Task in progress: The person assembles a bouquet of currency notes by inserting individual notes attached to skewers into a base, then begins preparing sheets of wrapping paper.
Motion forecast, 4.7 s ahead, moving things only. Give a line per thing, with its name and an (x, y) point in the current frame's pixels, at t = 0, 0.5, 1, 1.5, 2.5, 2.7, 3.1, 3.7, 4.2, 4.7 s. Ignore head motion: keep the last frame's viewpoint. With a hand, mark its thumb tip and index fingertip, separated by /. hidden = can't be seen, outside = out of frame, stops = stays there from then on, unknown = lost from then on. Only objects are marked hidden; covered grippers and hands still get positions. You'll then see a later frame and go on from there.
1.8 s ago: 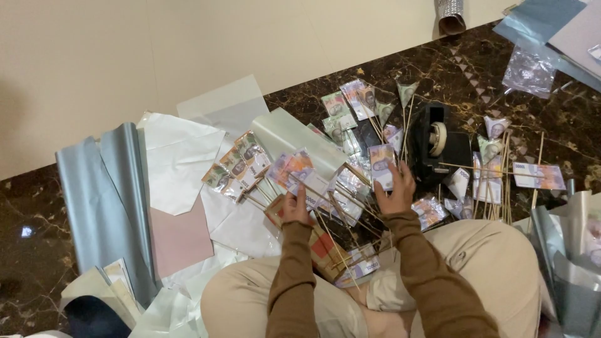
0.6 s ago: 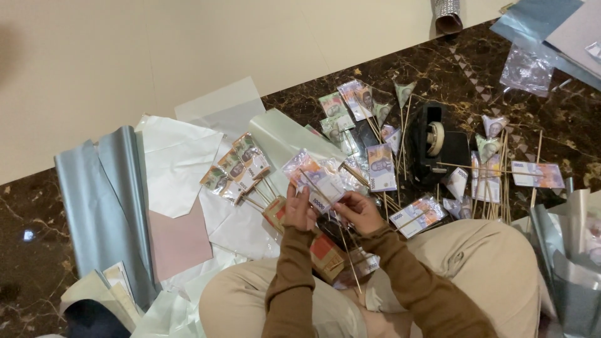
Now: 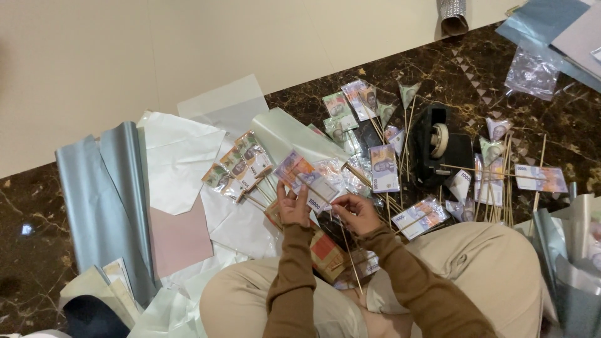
purple 10000 banknote on a skewer: (305, 180) (302, 183) (302, 183) (302, 182) (302, 180) (303, 179) (304, 180) (303, 181) (322, 183) (325, 184)
left hand: (305, 183)/(285, 172) (304, 184)/(283, 175) (306, 182)/(284, 176) (304, 183)/(284, 175) (307, 181)/(289, 173) (307, 181)/(291, 173) (308, 182)/(290, 174) (307, 183)/(288, 177) (327, 189)/(316, 186) (333, 193)/(320, 176)
right hand: (333, 206)/(332, 202) (383, 178)/(384, 171) (435, 159)/(439, 162) (435, 161)/(443, 163) (443, 161)/(448, 160) (438, 168)/(442, 166) (438, 177)/(440, 177) (424, 191)/(425, 190) (343, 190)/(338, 190) (326, 187)/(328, 182)

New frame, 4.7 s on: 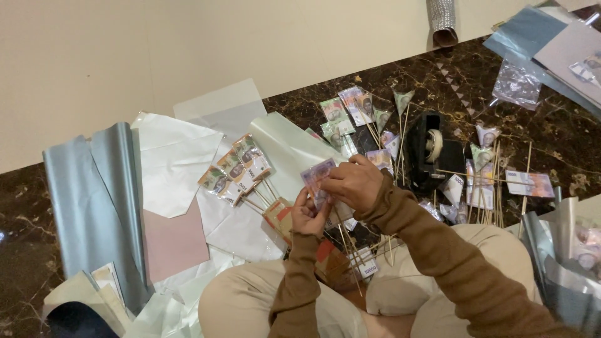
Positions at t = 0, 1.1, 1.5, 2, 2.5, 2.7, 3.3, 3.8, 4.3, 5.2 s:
brown cardboard-wrapped foam bouquet base with notes: (289, 227) (289, 227) (289, 227) (289, 227) (289, 227) (289, 227) (298, 236) (296, 235) (297, 218) (304, 214)
purple 10000 banknote on a skewer: (324, 188) (332, 195) (333, 200) (360, 163) (327, 153) (329, 155) (367, 141) (375, 139) (479, 122) (439, 111)
left hand: (332, 197)/(319, 180) (329, 193)/(323, 204) (330, 186)/(324, 198) (356, 216)/(350, 206) (340, 202)/(341, 196) (339, 202)/(337, 196) (269, 205)/(244, 212) (277, 206)/(257, 213) (304, 209)/(267, 189) (327, 215)/(296, 191)
right hand: (326, 190)/(327, 186) (333, 194)/(348, 186) (333, 193)/(350, 188) (354, 154)/(369, 157) (345, 223)/(343, 216) (342, 227)/(338, 220) (353, 213)/(354, 207) (356, 209)/(357, 204) (396, 200)/(404, 197) (335, 183)/(340, 180)

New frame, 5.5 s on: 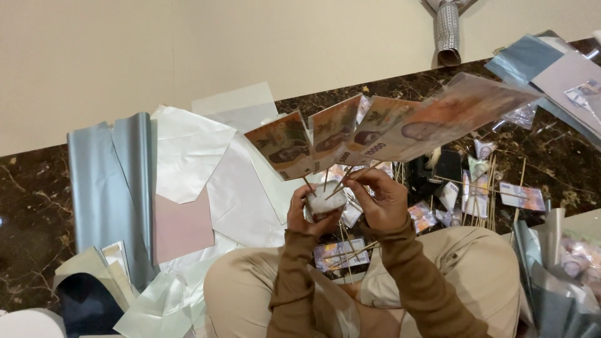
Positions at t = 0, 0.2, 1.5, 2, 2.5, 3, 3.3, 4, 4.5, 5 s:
brown cardboard-wrapped foam bouquet base with notes: (325, 204) (325, 204) (327, 205) (328, 206) (326, 206) (322, 206) (322, 209) (325, 209) (326, 216) (323, 215)
purple 10000 banknote on a skewer: (446, 119) (440, 117) (406, 114) (419, 118) (392, 123) (390, 157) (361, 170) (347, 162) (327, 149) (286, 141)
left hand: (338, 213)/(314, 190) (337, 211)/(312, 191) (346, 215)/(325, 203) (346, 210)/(326, 199) (343, 214)/(326, 201) (340, 214)/(323, 197) (337, 214)/(323, 202) (348, 221)/(331, 197) (335, 218)/(308, 192) (333, 211)/(294, 193)
right hand: (350, 181)/(353, 176) (348, 180)/(350, 174) (343, 182)/(342, 182) (345, 182)/(345, 182) (340, 184)/(339, 184) (333, 195)/(336, 194) (331, 205)/(335, 198) (331, 197)/(332, 194) (332, 195)/(334, 187) (390, 208)/(390, 203)

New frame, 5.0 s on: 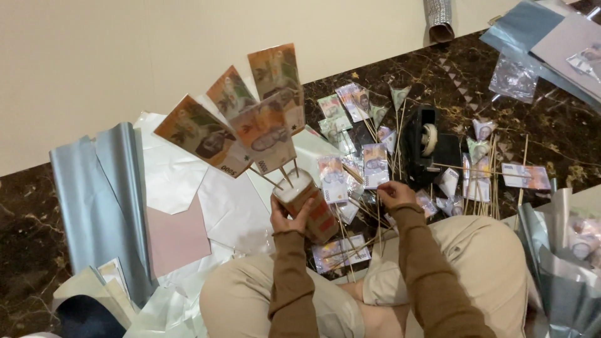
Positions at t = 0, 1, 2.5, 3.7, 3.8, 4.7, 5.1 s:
purple 10000 banknote on a skewer: (264, 135) (275, 131) (290, 137) stops
purple 10000 banknote on a skewer: (332, 179) (339, 165) (414, 63) (376, 92) (377, 96) (361, 107) (347, 127)
left hand: (317, 202)/(278, 186) (317, 197)/(283, 179) (318, 201)/(291, 182) stops
right hand: (378, 192)/(377, 188) (337, 229)/(342, 229) (326, 154)/(331, 158) (319, 169)/(324, 168) (318, 171)/(323, 169) (319, 164)/(318, 164) (315, 175)/(318, 175)

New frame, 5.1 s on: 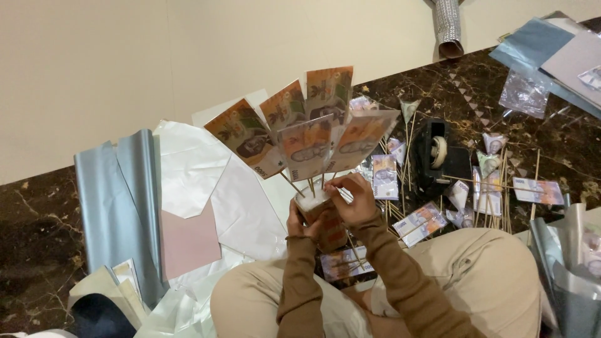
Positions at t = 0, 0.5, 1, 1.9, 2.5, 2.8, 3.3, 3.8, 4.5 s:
purple 10000 banknote on a skewer: (306, 147) (308, 148) (303, 146) (291, 146) (300, 144) (317, 144) (341, 143) (339, 144) (339, 150)
purple 10000 banknote on a skewer: (361, 140) (362, 143) (353, 146) (341, 146) (348, 141) (362, 142) (382, 144) (382, 144) (381, 150)
purple 10000 banknote on a skewer: (384, 177) (384, 177) (384, 177) (384, 177) (430, 143) (501, 108) (289, 134) (271, 133) (260, 142)
left hand: (327, 213)/(305, 193) (327, 214)/(306, 194) (331, 214)/(305, 193) (328, 216)/(297, 196) (332, 213)/(301, 193) (332, 214)/(304, 192) (341, 218)/(311, 194) (337, 219)/(311, 195) (334, 223)/(310, 197)
right hand: (327, 186)/(330, 186) (327, 186)/(330, 184) (323, 187)/(327, 184) (385, 220)/(389, 222) (397, 202)/(399, 198) (382, 192)/(390, 191) (307, 189)/(307, 184) (305, 189)/(304, 185) (307, 195)/(306, 194)

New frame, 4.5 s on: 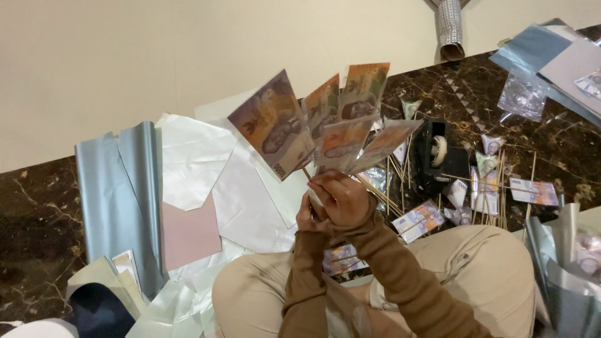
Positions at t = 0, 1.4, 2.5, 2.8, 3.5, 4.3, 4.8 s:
brown cardboard-wrapped foam bouquet base with notes: (319, 207) (316, 210) (314, 211) (313, 212) (328, 220) (334, 227) (327, 222)
purple 10000 banknote on a skewer: (342, 146) (328, 152) (325, 152) (323, 153) (320, 150) (328, 171) (279, 129)
purple 10000 banknote on a skewer: (383, 146) (374, 151) (368, 151) (367, 152) (368, 150) (388, 175) (333, 130)
purple 10000 banknote on a skewer: (273, 126) (279, 164) (278, 174) (277, 176) (278, 168) (280, 181) (246, 146)
left hand: (336, 217)/(312, 191) (327, 209)/(306, 190) (313, 203)/(310, 194) (308, 202)/(310, 196) (338, 213)/(313, 191) (350, 238)/(322, 199) (333, 222)/(300, 198)
right hand: (312, 185)/(312, 184) (311, 201)/(317, 198) (308, 203)/(313, 202) (308, 202)/(311, 201) (349, 221)/(348, 212) (343, 244)/(346, 216) (337, 238)/(339, 211)

